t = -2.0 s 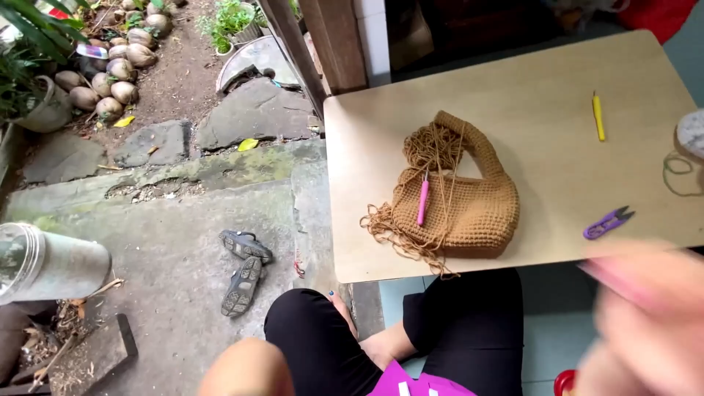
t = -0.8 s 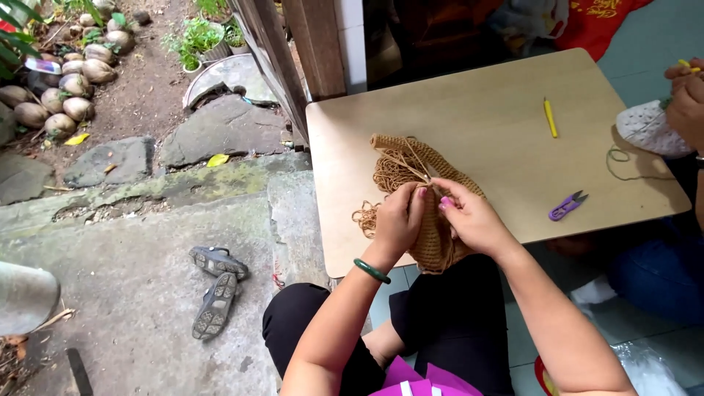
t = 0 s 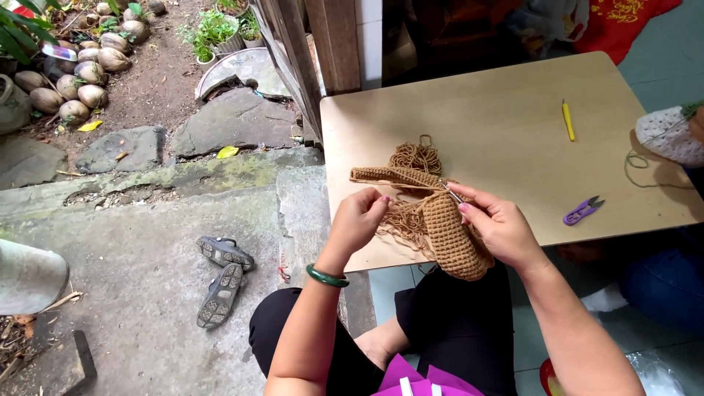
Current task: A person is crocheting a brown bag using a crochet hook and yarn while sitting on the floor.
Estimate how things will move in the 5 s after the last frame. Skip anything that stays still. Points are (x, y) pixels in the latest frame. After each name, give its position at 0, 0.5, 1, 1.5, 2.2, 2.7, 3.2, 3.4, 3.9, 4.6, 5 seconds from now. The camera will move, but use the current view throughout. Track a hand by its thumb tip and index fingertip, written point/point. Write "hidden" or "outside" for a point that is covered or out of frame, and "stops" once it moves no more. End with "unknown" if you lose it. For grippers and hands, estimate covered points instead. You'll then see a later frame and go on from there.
brown crocheted bag: (451, 229) (447, 227) (483, 191) (605, 121) (593, 184) (554, 218) (492, 238) (483, 241) (463, 232) (445, 234) (439, 237)
pink crochet hook: (458, 200) (455, 199) (519, 157) (566, 141) (650, 112) (587, 182) (515, 214) (497, 210) (473, 207) (449, 218) (420, 220)
loose brown yarn: (403, 220) (395, 220) (406, 220) (417, 228) (412, 229) (420, 222) (427, 217) (432, 222) (424, 225) (399, 222) (381, 203)
left hand: (386, 200)/(386, 211) (301, 167)/(306, 158) (311, 172)/(315, 155) (428, 218)/(429, 199) (428, 169)/(465, 172) (412, 157)/(414, 141) (507, 108)/(516, 81) (583, 88)/(591, 48) (485, 76)/(516, 53) (370, 261)/(405, 248) (415, 222)/(414, 215)
right hand: (461, 206)/(448, 182) (460, 206)/(451, 186) (524, 169)/(520, 142) (659, 80)/(654, 46) (650, 138)/(649, 110) (600, 191)/(588, 171) (527, 220)/(505, 205) (503, 215)/(480, 197) (476, 213)/(457, 195) (441, 221)/(442, 201) (422, 225)/(418, 212)

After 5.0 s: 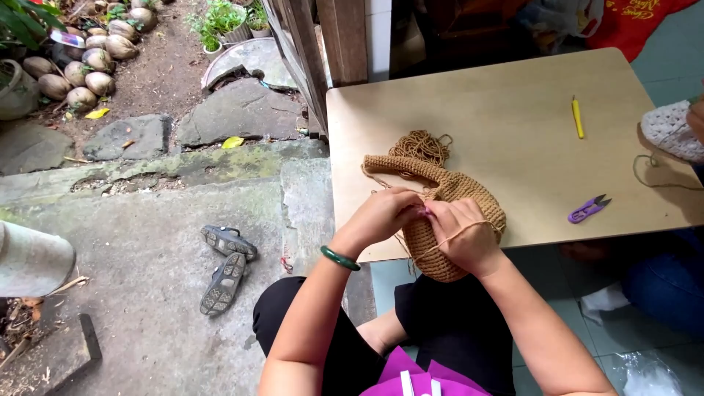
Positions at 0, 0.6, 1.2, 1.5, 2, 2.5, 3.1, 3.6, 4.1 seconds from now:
brown crocheted bag: (445, 229) (444, 200) (443, 212) (439, 216) (442, 217) (442, 218) (444, 221) (447, 225) (456, 223)
pink crochet hook: (427, 211) (444, 148) (437, 194) (445, 195) (427, 192) (437, 190) (431, 194) (438, 200) (473, 191)
loose brown yarn: (387, 194) (370, 203) (371, 196) (401, 218) (392, 208) (387, 207) (383, 216) (397, 218) (409, 220)
left hand: (422, 213)/(421, 207) (413, 164)/(415, 170) (425, 197)/(428, 187) (409, 199)/(416, 174) (383, 178)/(392, 166) (357, 182)/(367, 172) (423, 198)/(421, 195) (417, 196)/(411, 183) (435, 195)/(435, 193)
right hand: (428, 217)/(426, 203) (490, 372)/(475, 343) (445, 199)/(435, 181) (447, 199)/(443, 174) (444, 199)/(423, 187) (447, 196)/(427, 184) (443, 202)/(425, 190) (431, 212)/(421, 191) (458, 200)/(461, 191)

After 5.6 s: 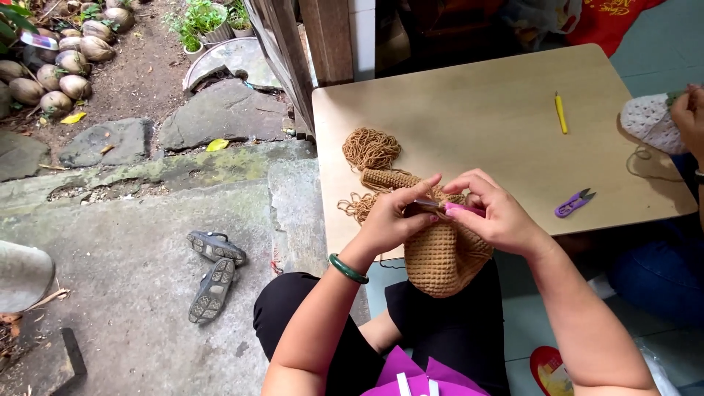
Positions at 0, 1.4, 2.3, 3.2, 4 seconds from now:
brown crocheted bag: (442, 251) (452, 269) (455, 266) (463, 280) (464, 276)
pink crochet hook: (453, 207) (470, 228) (466, 230) (477, 240) (482, 235)
loose brown yarn: (359, 207) (389, 210) stops
left hand: (440, 223)/(443, 177) (460, 249)/(458, 193) (445, 234)/(465, 193) (461, 260)/(470, 204) (462, 231)/(471, 196)
right hand: (451, 215)/(444, 193) (458, 235)/(462, 227) (468, 229)/(456, 221) (465, 248)/(468, 243) (471, 244)/(467, 237)

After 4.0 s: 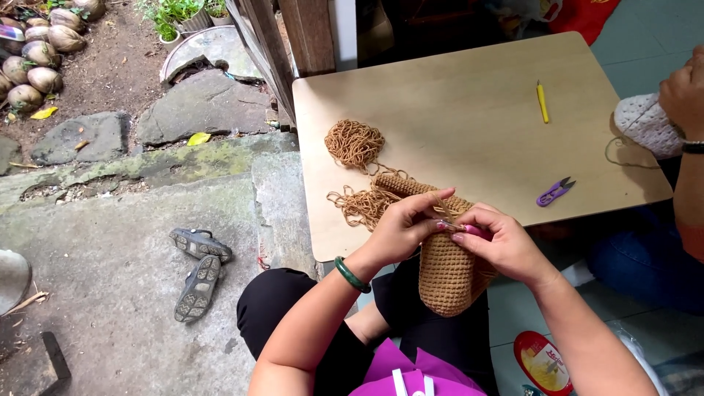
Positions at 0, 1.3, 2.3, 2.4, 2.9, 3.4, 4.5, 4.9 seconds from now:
brown crocheted bag: (449, 271) (445, 269) (456, 282) (458, 286) (456, 282) (456, 287) (461, 295) (459, 300)
pink crochet hook: (466, 229) (463, 230) (486, 241) (487, 243) (491, 238) (485, 237) (493, 244) (499, 251)
left hand: (446, 225)/(454, 189) (448, 235)/(465, 189) (471, 239)/(507, 193) (474, 239)/(508, 194) (467, 233)/(501, 189) (491, 251)/(512, 199) (478, 257)/(489, 168) (477, 264)/(485, 165)
right hand: (455, 237)/(451, 230) (468, 232)/(457, 224) (499, 249)/(485, 235) (498, 249)/(483, 234) (505, 245)/(488, 232) (503, 247)/(485, 234) (503, 250)/(490, 231) (510, 255)/(500, 238)

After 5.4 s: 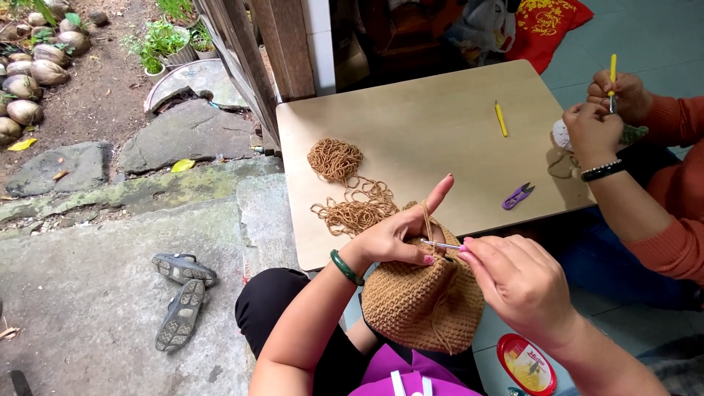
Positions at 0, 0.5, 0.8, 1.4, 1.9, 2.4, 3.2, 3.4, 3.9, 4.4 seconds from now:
brown crocheted bag: (422, 299) (424, 288) (424, 280) (422, 286) stops
left hand: (434, 261)/(450, 180) (440, 252)/(446, 173) (441, 249)/(445, 172) (433, 248)/(444, 178) (432, 245)/(445, 181) (439, 246)/(445, 179) (441, 255)/(453, 182) (440, 254)/(451, 178) (433, 249)/(444, 179) (435, 257)/(455, 190)
right hand: (465, 251)/(466, 243) (471, 243)/(471, 237) (465, 242)/(462, 231) (457, 252)/(446, 234) (455, 253)/(446, 235) (454, 250)/(444, 231) (455, 255)/(440, 233) (455, 252)/(440, 231) (466, 257)/(445, 240) (496, 271)/(454, 251)

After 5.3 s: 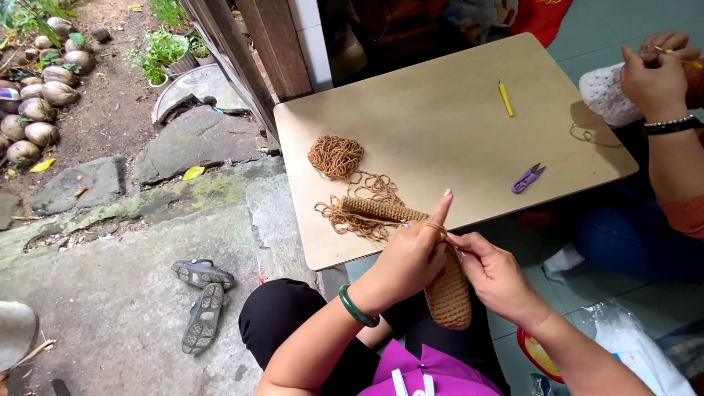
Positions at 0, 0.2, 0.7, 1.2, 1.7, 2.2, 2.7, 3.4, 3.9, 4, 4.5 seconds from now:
brown crocheted bag: (445, 286) (436, 278) (436, 281) (427, 282) (428, 291) (436, 291) (446, 281) (444, 305) (436, 289) (436, 293) (442, 301)
pink crochet hook: (455, 246) (451, 243) (456, 251) (474, 257) (492, 263) (483, 261) (482, 257) (474, 264) (472, 259) (471, 256) (470, 266)
left hand: (439, 246)/(447, 195) (436, 243)/(423, 182) (439, 251)/(430, 189) (432, 252)/(447, 225) (436, 259)/(469, 206) (441, 259)/(472, 206) (443, 252)/(464, 198) (447, 271)/(462, 258) (455, 265)/(476, 220) (456, 268)/(474, 216) (458, 276)/(472, 205)
right hand: (462, 252)/(447, 238) (457, 246)/(449, 236) (460, 254)/(445, 239) (487, 280)/(458, 244) (492, 282)/(461, 252) (496, 266)/(461, 252) (489, 262)/(460, 244) (484, 272)/(454, 254) (484, 265)/(457, 252) (482, 262)/(456, 250) (483, 273)/(457, 255)

